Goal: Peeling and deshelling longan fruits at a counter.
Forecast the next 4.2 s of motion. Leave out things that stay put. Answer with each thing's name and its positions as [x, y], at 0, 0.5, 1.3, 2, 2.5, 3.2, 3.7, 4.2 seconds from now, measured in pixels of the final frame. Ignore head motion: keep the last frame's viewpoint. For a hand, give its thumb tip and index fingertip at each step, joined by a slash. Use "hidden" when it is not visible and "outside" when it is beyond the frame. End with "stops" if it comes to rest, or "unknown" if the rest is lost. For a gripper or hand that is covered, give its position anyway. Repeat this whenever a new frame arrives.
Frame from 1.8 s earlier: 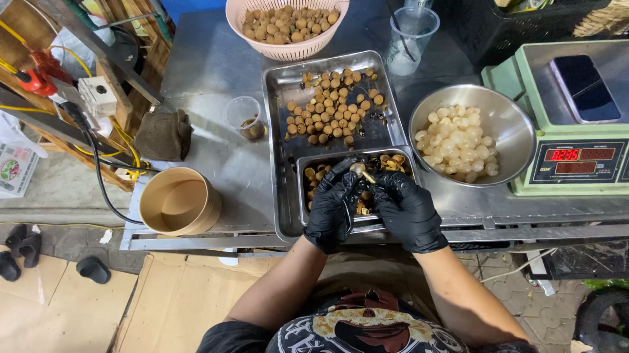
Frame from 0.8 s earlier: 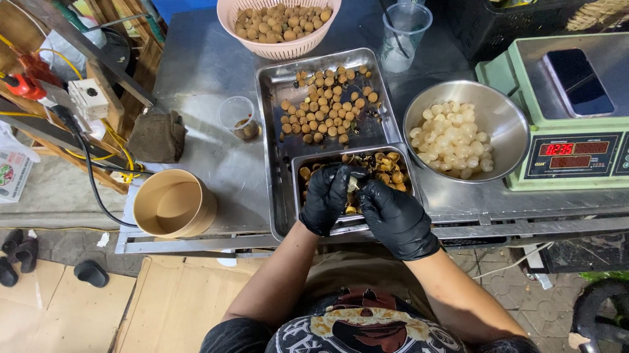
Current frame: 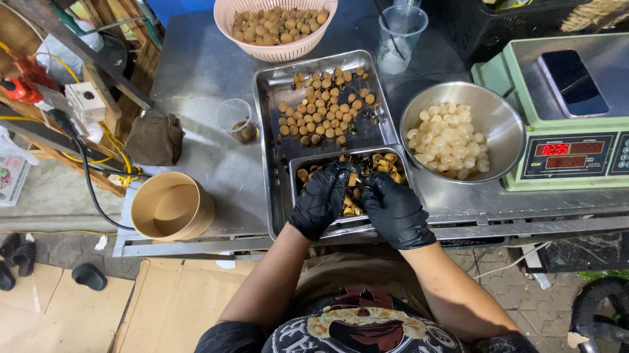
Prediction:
small brass-colored peeling tool: hidden hidden hidden hidden [382, 167] [364, 171] [379, 169] [388, 168]
longan fruit: [353, 179] [352, 181] [349, 178] [346, 177] [357, 171] [356, 175] [354, 168] [370, 173]
left hand: [344, 179]/[347, 167] [344, 174]/[349, 176] [348, 178]/[355, 167] [343, 169]/[349, 162] [350, 178]/[350, 164] [341, 178]/[345, 170] [345, 175]/[343, 164] [359, 185]/[357, 174]
right hand: [366, 192]/[363, 176] [364, 196]/[361, 182] [360, 191]/[359, 197] [361, 181]/[355, 176] [381, 180]/[377, 159] [361, 182]/[366, 165] [374, 180]/[371, 163] [373, 182]/[375, 165]

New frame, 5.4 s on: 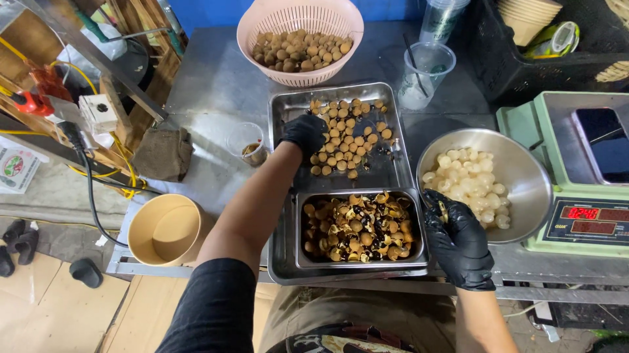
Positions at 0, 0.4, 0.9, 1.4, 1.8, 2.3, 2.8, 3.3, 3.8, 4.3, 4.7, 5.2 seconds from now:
small brass-colored peeling tool: [442, 210] [420, 217] [366, 253] [368, 234] [370, 223] [369, 230] [370, 235] [373, 227] [356, 234] [357, 235] [356, 236] hidden
longan fruit: hidden hidden [357, 224] [355, 239] [352, 228] [349, 219] [350, 225] [344, 220] [344, 220] [348, 225] [352, 233] [343, 240]
left hand: [318, 135]/[319, 134] [333, 138]/[339, 125] [343, 227]/[352, 219] [345, 237]/[352, 225] [334, 233]/[343, 222] [342, 231]/[343, 211] [344, 237]/[344, 218] [333, 231]/[335, 212] [337, 231]/[339, 213] [342, 235]/[343, 220] [344, 228]/[355, 223] [340, 224]/[352, 216]
right hand: [429, 220]/[431, 198] [421, 230]/[415, 212] [377, 266]/[369, 233] [370, 266]/[357, 238] [381, 237]/[373, 218] [379, 243]/[369, 218] [365, 243]/[367, 227] [370, 244]/[368, 225] [361, 251]/[360, 233] [365, 253]/[364, 233] [366, 259]/[361, 232] [363, 264]/[356, 243]

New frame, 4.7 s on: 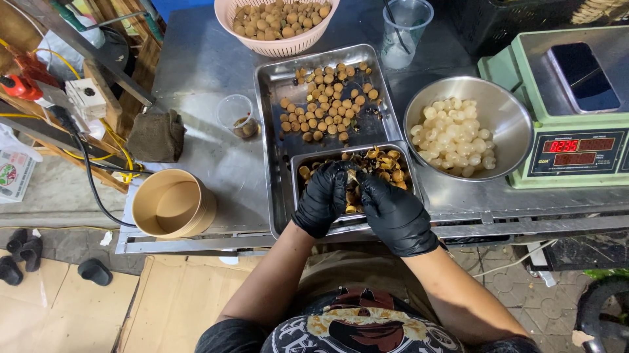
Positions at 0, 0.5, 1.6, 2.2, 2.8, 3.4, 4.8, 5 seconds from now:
longan fruit: [351, 177] [344, 190] [348, 188] [353, 184] [353, 184] hidden [360, 169] [360, 173]
right hand: [366, 201]/[359, 174] [364, 206]/[356, 186] [364, 206]/[358, 184] [368, 200]/[364, 185] [364, 199]/[361, 179] [366, 190]/[362, 182] [371, 180]/[367, 170] [372, 180]/[367, 174]

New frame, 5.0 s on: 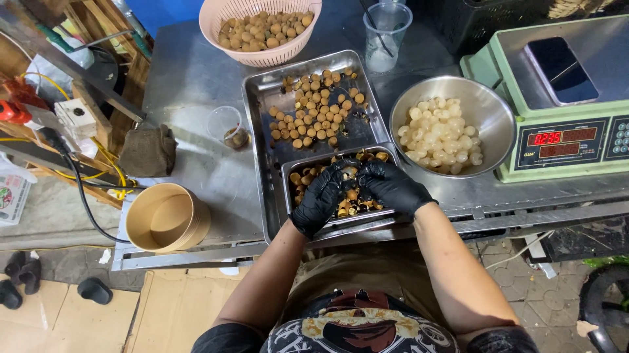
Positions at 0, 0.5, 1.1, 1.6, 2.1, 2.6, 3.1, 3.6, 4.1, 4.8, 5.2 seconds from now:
small brass-colored peeling tool: hidden hidden hidden [361, 169] [351, 172] [447, 140] [426, 150] [400, 163] [394, 167] [385, 173] [358, 185]
longan fruit: [349, 174] [345, 171] [338, 170] [332, 167] [343, 174] [421, 136] hidden hidden hidden hidden hidden
longan fruit: hidden hidden hidden hidden hidden hidden hidden hidden hidden [336, 113] [337, 170]
left hand: [339, 181]/[346, 165] [333, 181]/[338, 166] [329, 180]/[331, 165] [332, 181]/[331, 163] [333, 181]/[335, 167] [350, 182]/[349, 166] [288, 143]/[293, 135] [319, 110]/[325, 100] [332, 104]/[339, 99] [322, 116]/[331, 106] [332, 185]/[340, 163]
right hand: [361, 180]/[356, 174] [355, 180]/[352, 178] [357, 185]/[352, 176] [354, 182]/[354, 167] [344, 187]/[345, 167] [420, 150]/[430, 136] [414, 160]/[419, 139] [390, 178]/[387, 158] [387, 183]/[385, 156] [387, 189]/[382, 163] [368, 200]/[357, 174]

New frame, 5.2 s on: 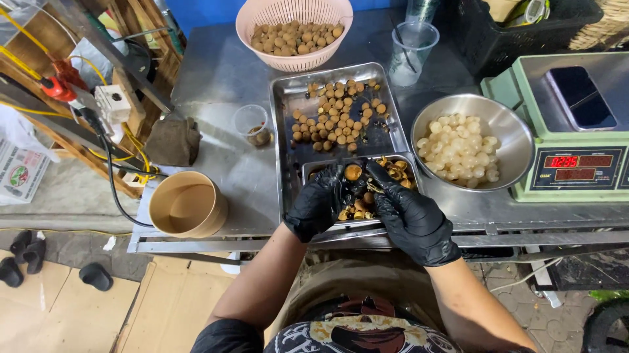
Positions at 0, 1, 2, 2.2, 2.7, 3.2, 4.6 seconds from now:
small brass-colored peeling tool: [374, 186] [362, 203] [370, 190] [366, 189] [378, 181] [356, 181] [353, 184]
longan fruit: [353, 173] [353, 193] [353, 193] [353, 186] [355, 183] [347, 174] [342, 178]
left hand: [347, 187]/[356, 166] [344, 199]/[351, 184] [345, 198]/[350, 188] [348, 196]/[355, 185] [348, 195]/[353, 178] [343, 185]/[344, 167] [336, 184]/[341, 174]
right hand: [382, 202]/[375, 175] [376, 217]/[363, 195] [364, 199]/[360, 175] [360, 199]/[355, 185] [374, 195]/[375, 177] [366, 196]/[363, 186] [366, 197]/[364, 184]

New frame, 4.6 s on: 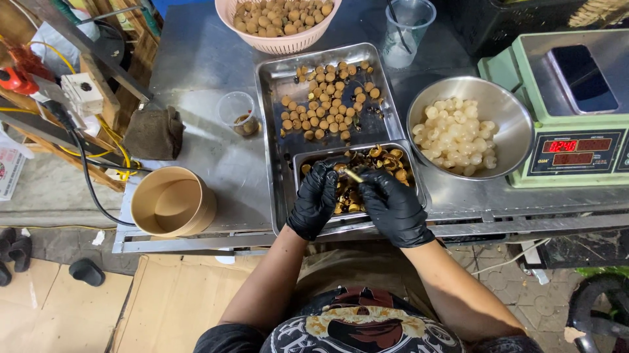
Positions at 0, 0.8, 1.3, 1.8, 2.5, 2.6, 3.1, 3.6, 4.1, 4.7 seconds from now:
longan fruit: [340, 169] [343, 177] [345, 184] [345, 190] [355, 178] [356, 181] hidden hidden hidden hidden
left hand: [334, 175]/[339, 164] [335, 178]/[347, 166] [338, 176]/[344, 167] [336, 184]/[354, 174] [350, 165]/[352, 165] [353, 168]/[354, 166] [357, 166]/[356, 156] [365, 177]/[357, 150] [350, 172]/[346, 178] [342, 182]/[350, 163]
right hand: [365, 189]/[363, 176] [363, 196]/[357, 177] [364, 201]/[358, 187] [362, 203]/[357, 183] [367, 195]/[364, 177] [367, 196]/[363, 179] [372, 190]/[367, 178] [367, 192]/[366, 182] stops

